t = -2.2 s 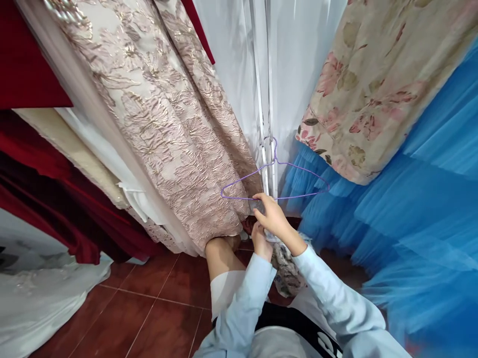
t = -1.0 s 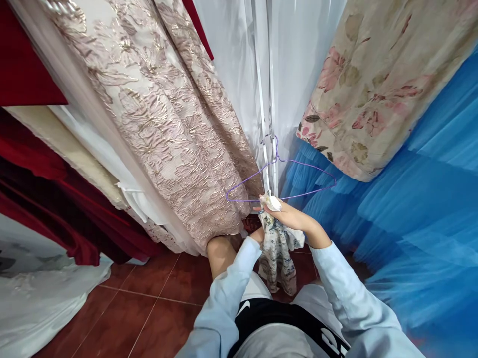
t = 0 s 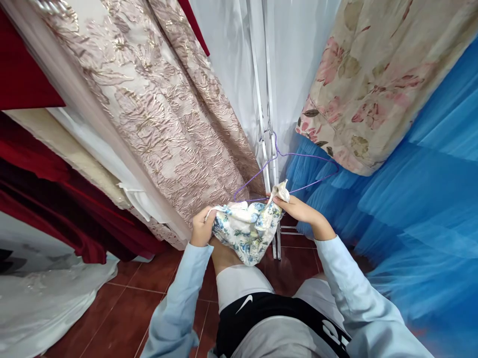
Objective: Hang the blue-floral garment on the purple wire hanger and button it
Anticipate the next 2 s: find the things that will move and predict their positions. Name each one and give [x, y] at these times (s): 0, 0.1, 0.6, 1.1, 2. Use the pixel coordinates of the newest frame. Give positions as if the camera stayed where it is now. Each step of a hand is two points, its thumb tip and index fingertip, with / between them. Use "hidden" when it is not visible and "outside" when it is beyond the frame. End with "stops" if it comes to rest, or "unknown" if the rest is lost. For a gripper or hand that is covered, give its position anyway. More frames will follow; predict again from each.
blue-floral white garment: [249, 229] [249, 227] [269, 227] [284, 241] [258, 222]
left hand: [219, 212]/[220, 215] [220, 217]/[223, 218] [266, 241]/[257, 247] [268, 222]/[268, 211] [255, 178]/[259, 174]

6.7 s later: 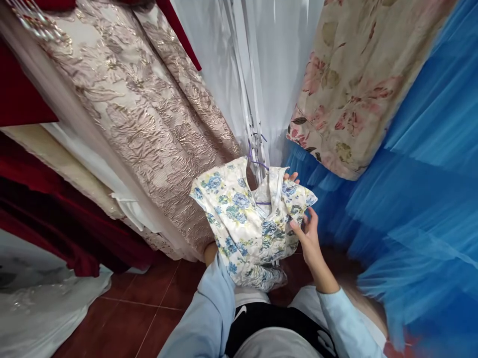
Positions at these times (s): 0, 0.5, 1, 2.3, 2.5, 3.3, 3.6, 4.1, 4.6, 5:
blue-floral white garment: [250, 221] [267, 228] [260, 218] [256, 213] [256, 212] [259, 214] [260, 213] [253, 208] [270, 225] [274, 258]
right hand: [291, 222]/[297, 209] [303, 228]/[305, 220] [281, 206]/[286, 202] [258, 248]/[261, 251] [259, 237]/[262, 242] [259, 185]/[265, 189] [260, 186]/[264, 190] [256, 220]/[261, 224] [250, 252]/[246, 223] [279, 232]/[272, 235]

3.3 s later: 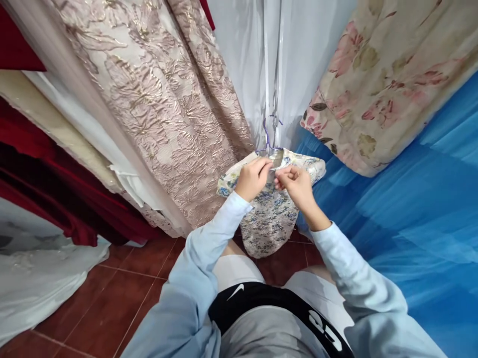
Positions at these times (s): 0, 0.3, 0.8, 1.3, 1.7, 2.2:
blue-floral white garment: [269, 201] [270, 200] [261, 194] [277, 212] [280, 244] [264, 222]
left hand: [271, 161]/[274, 167] [272, 172]/[273, 172] [207, 153]/[207, 158] [252, 214]/[255, 212] [276, 240]/[274, 230] [225, 197]/[228, 199]
right hand: [273, 171]/[277, 175] [275, 172]/[276, 177] [263, 207]/[267, 211] [254, 237]/[252, 208] [288, 221]/[281, 223] [297, 190]/[294, 190]

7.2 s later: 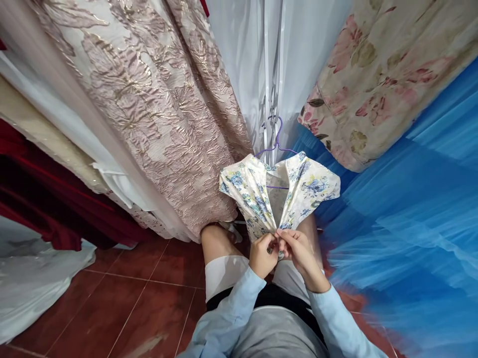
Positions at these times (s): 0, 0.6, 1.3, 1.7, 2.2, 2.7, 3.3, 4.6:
blue-floral white garment: [278, 201] [274, 197] [273, 197] [275, 193] [267, 198] [267, 204] [276, 251] [265, 215]
left hand: [276, 245]/[277, 249] [282, 239]/[282, 242] [269, 171]/[271, 175] [234, 153]/[240, 160] [218, 169]/[210, 159] [234, 182]/[237, 184] [273, 225]/[281, 231] [219, 198]/[221, 197]
right hand: [277, 228]/[277, 242] [273, 157]/[274, 165] [271, 180]/[274, 190] [263, 208]/[267, 217] [254, 226]/[260, 235] [258, 229]/[261, 236] [270, 256]/[274, 251] [291, 186]/[296, 190]

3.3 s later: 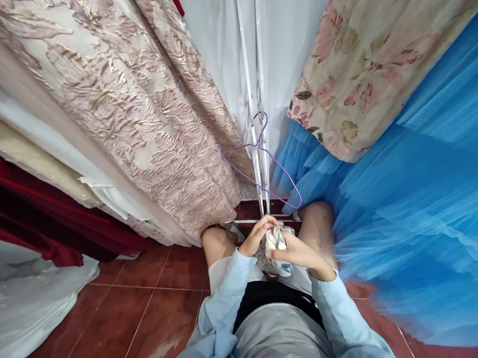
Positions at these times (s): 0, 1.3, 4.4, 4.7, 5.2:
blue-floral white garment: [274, 252] [262, 216] [273, 211] [278, 206] [281, 206]
left hand: [269, 226]/[279, 230] [214, 202]/[216, 201] [231, 219]/[241, 222] [269, 223]/[268, 225] [270, 220]/[269, 221]
right hand: [268, 257]/[273, 252] [284, 184]/[290, 188] [299, 227]/[296, 223] [296, 227]/[293, 225] [301, 226]/[297, 226]

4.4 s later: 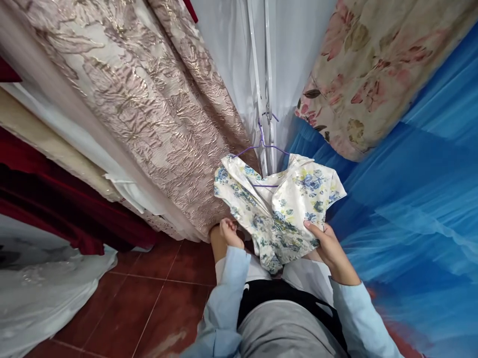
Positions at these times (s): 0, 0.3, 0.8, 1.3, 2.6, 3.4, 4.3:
blue-floral white garment: [278, 207] [283, 203] [286, 203] [288, 202] [275, 194] [271, 196] [267, 196]
left hand: [238, 214]/[247, 218] [274, 218]/[273, 220] [275, 216]/[274, 218] [277, 218]/[277, 222] [270, 154]/[270, 162] [269, 170]/[269, 177] [244, 167]/[235, 148]
right hand: [303, 222]/[300, 219] [300, 222]/[297, 221] [305, 222]/[302, 222] [308, 223]/[305, 221] [281, 223]/[284, 225] [262, 166]/[264, 167] [288, 165]/[281, 159]

